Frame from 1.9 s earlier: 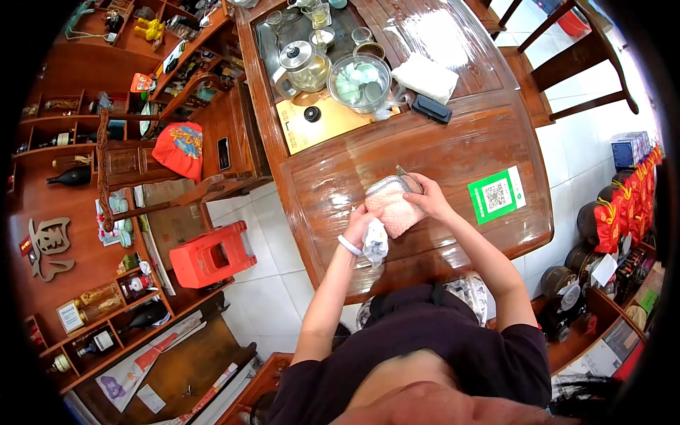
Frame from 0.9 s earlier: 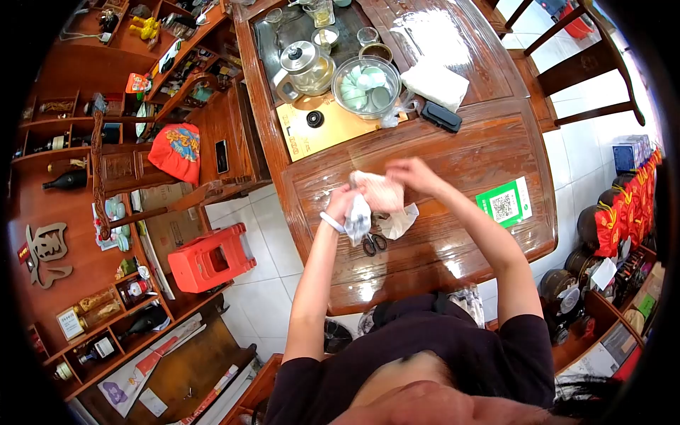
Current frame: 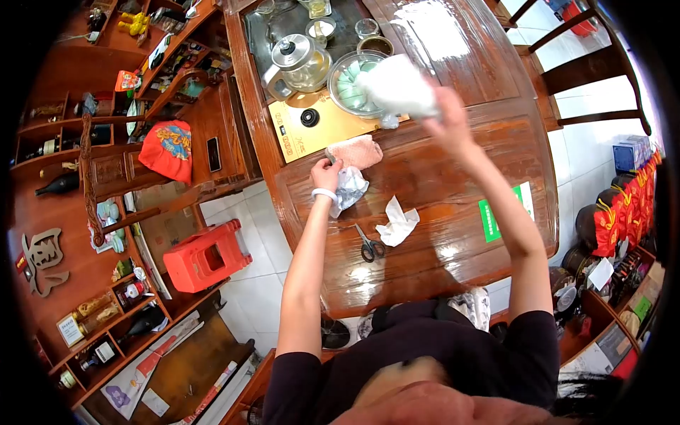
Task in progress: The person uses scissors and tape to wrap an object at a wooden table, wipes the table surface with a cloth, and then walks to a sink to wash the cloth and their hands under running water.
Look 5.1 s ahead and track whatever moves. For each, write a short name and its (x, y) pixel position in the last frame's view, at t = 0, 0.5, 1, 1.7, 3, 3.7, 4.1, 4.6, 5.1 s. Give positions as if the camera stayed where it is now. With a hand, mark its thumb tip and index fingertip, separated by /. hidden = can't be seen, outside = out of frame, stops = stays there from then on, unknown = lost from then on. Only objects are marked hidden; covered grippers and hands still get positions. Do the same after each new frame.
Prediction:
folded white towel: (399, 87) (352, 157) stops
crumpled white plastic wrapper: (348, 189) (328, 243) (372, 280) (341, 312) (366, 410) outside outside outside outside
small white wiping cloth: (397, 223) (392, 223) (397, 209) (385, 278) (477, 247) (336, 407) (316, 369) (287, 366) (245, 400)
black-handled scissors: (369, 245) (369, 245) (369, 243) (343, 287) (352, 385) hidden hidden hidden outside
left hand: (340, 163)/(329, 160) (321, 216)/(318, 215) (373, 251)/(357, 247) (339, 287)/(342, 283) (348, 401)/(348, 388) outside outside outside outside
right hand: (421, 113)/(424, 82) (402, 236)/(394, 227) (405, 225)/(397, 213) (395, 293)/(385, 286) (475, 263)/(474, 250) (331, 416)/(328, 414) (308, 377)/(308, 376) (280, 375)/(280, 371) (232, 402)/(238, 407)

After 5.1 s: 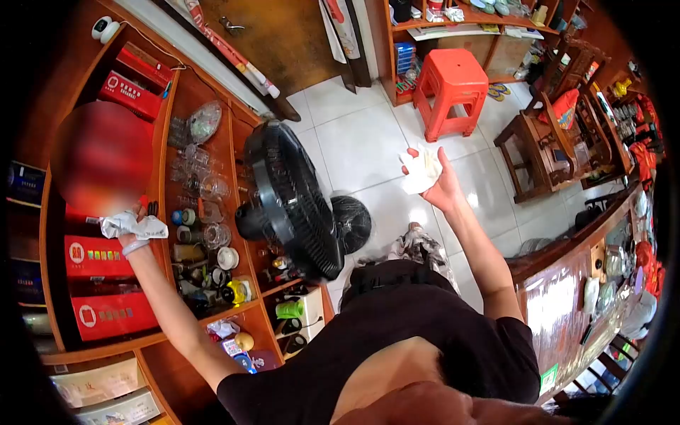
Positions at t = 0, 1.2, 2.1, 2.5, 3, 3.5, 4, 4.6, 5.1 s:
crumpled white plastic wrapper: (135, 225) (242, 30) (248, 66) (242, 78) (237, 89) (233, 98) (232, 53) (238, 41) (255, 36)
small white wiping cloth: (422, 169) (297, 10) (237, 30) (227, 39) (243, 40) (255, 41) (265, 42) hidden hidden
black-handled scissors: (151, 208) (167, 61) hidden hidden hidden hidden hidden hidden hidden
brown wooden door: (274, 40) (274, 40) (286, 6) (248, 3) stops
left hand: (117, 193)/(127, 183) (247, 18)/(245, 20) (244, 66)/(244, 67) (249, 85)/(249, 88) (241, 100)/(242, 102) (228, 95)/(229, 96) (233, 48)/(235, 49) (241, 37)/(242, 39) (259, 31)/(260, 32)
right hand: (441, 149)/(412, 151) (291, 7)/(291, 11) (235, 30)/(236, 30) (225, 37)/(226, 39) (259, 44)/(260, 45) (296, 48)/(299, 49) (265, 40)/(265, 40) (262, 25)/(265, 24) (264, 21)/(264, 21)

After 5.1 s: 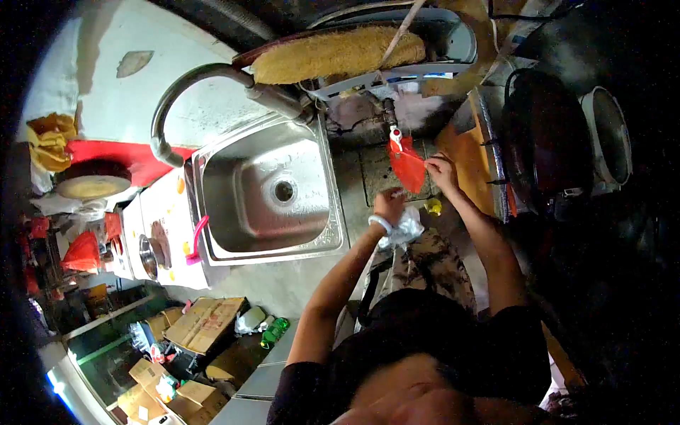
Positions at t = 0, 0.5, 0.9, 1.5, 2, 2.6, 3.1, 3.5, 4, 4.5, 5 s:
crumpled white plastic wrapper: (403, 227) (396, 183) (392, 191) (392, 185) (401, 205) (387, 215) (385, 193) (394, 186) (401, 186) hidden hidden
red plastic bag: (407, 165) (412, 162) (398, 161) (394, 154) (406, 167) (406, 170) (401, 184) (401, 181) (406, 176) (400, 161) (370, 157)
left hand: (402, 194)/(401, 191) (397, 158)/(392, 150) (390, 169)/(388, 168) (384, 163)/(379, 161) (403, 184)/(401, 171) (393, 195)/(392, 190) (387, 167)/(390, 170) (394, 175)/(397, 168) (404, 166)/(405, 165) (379, 227)/(382, 225) (266, 258)/(271, 255)
right hand: (425, 164)/(427, 161) (426, 152)/(429, 150) (418, 161)/(421, 157) (401, 153)/(403, 148) (415, 195)/(418, 190) (416, 215)/(421, 213) (388, 229)/(389, 217) (403, 223)/(405, 215) (405, 209)/(405, 205) (398, 128)/(400, 125) (400, 119)/(403, 111)

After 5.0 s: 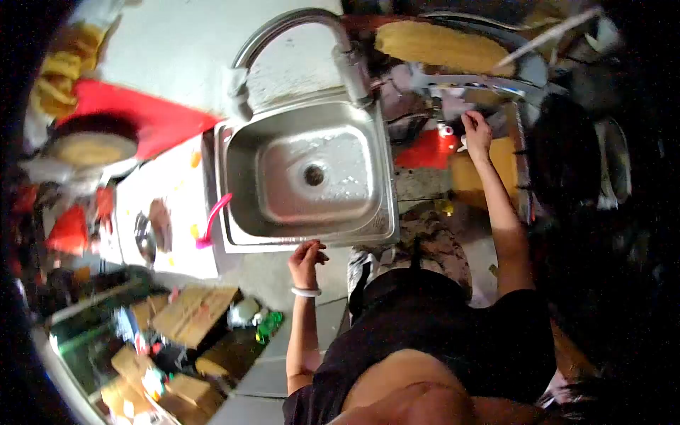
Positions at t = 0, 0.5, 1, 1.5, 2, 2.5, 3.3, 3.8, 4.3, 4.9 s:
small white wiping cloth: (463, 143) (454, 174) (442, 237) (450, 166) hidden hidden (498, 228) (494, 235) hidden hidden
red plastic bag: (427, 150) (429, 155) (428, 181) (434, 172) (442, 145) (454, 174) (475, 170) (466, 184) (485, 158) (508, 181)
round metal sink strainer: (313, 174) (313, 174) (313, 174) (313, 174) (313, 174) (313, 174) (313, 174) (312, 173) (330, 154) (480, 172)
left hand: (317, 244)/(321, 241) (386, 197)/(390, 194) (437, 217)/(428, 216) (419, 189)/(419, 182) (433, 172)/(429, 168) (438, 173)/(436, 169) (316, 169)/(318, 158) (305, 167)/(304, 161) (310, 154)/(309, 158) (463, 163)/(462, 162)
right hand: (461, 119)/(464, 113) (448, 157)/(453, 153) (434, 224)/(437, 214) (447, 146)/(445, 142) (450, 152)/(450, 146) (473, 170)/(475, 163) (494, 231)/(503, 215) (495, 223)/(499, 212) (515, 187)/(517, 185) (506, 182)/(507, 182)

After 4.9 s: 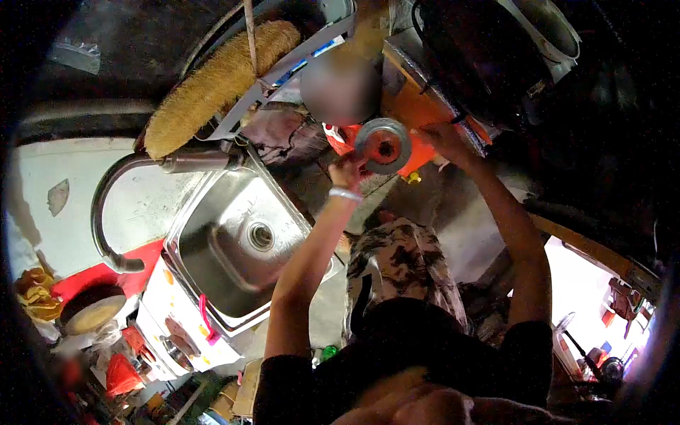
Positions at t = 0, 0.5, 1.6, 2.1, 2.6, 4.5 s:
small white wiping cloth: hidden hidden hidden hidden (302, 234) (195, 240)
red plastic bag: (409, 143) (366, 134) (363, 141) (348, 168) stops
round metal sink strainer: (384, 147) (393, 124) (395, 133) (392, 123) (244, 233) (258, 239)
left hand: (357, 153)/(358, 150) (387, 159)/(383, 142) (340, 317)/(344, 316) (341, 330)/(343, 331) (315, 333)/(320, 331) (203, 239)/(203, 236)
right hand: (422, 136)/(425, 133) (409, 123)/(409, 118) (413, 133)/(408, 130) (414, 123)/(417, 119) (278, 223)/(284, 220) (175, 242)/(182, 236)

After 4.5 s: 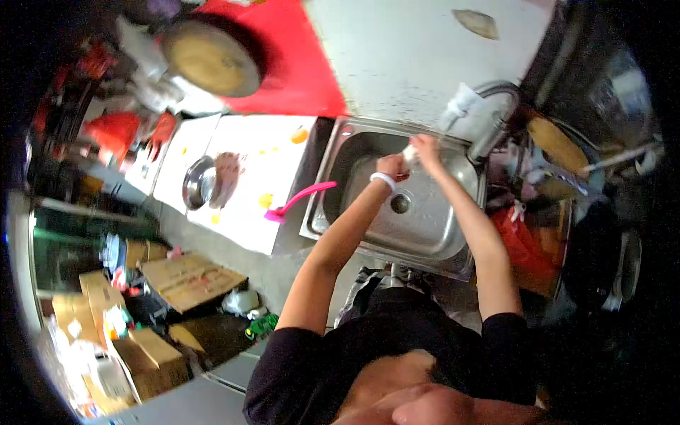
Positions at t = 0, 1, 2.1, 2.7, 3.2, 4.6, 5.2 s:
small white wiping cloth: (409, 156) (434, 168) hidden (431, 159) (419, 171) (432, 159) (429, 160)
left hand: (406, 162)/(408, 160) (425, 153)/(428, 153) (423, 158)/(436, 159) (440, 157)/(438, 157) (407, 154)/(406, 157) (430, 172)/(429, 158) (430, 140)/(428, 145)
right hand: (409, 139)/(410, 143) (442, 158)/(439, 163) (420, 150)/(427, 151) (450, 170)/(456, 173) (444, 167)/(441, 167) (429, 159)/(429, 160) (437, 172)/(437, 176)

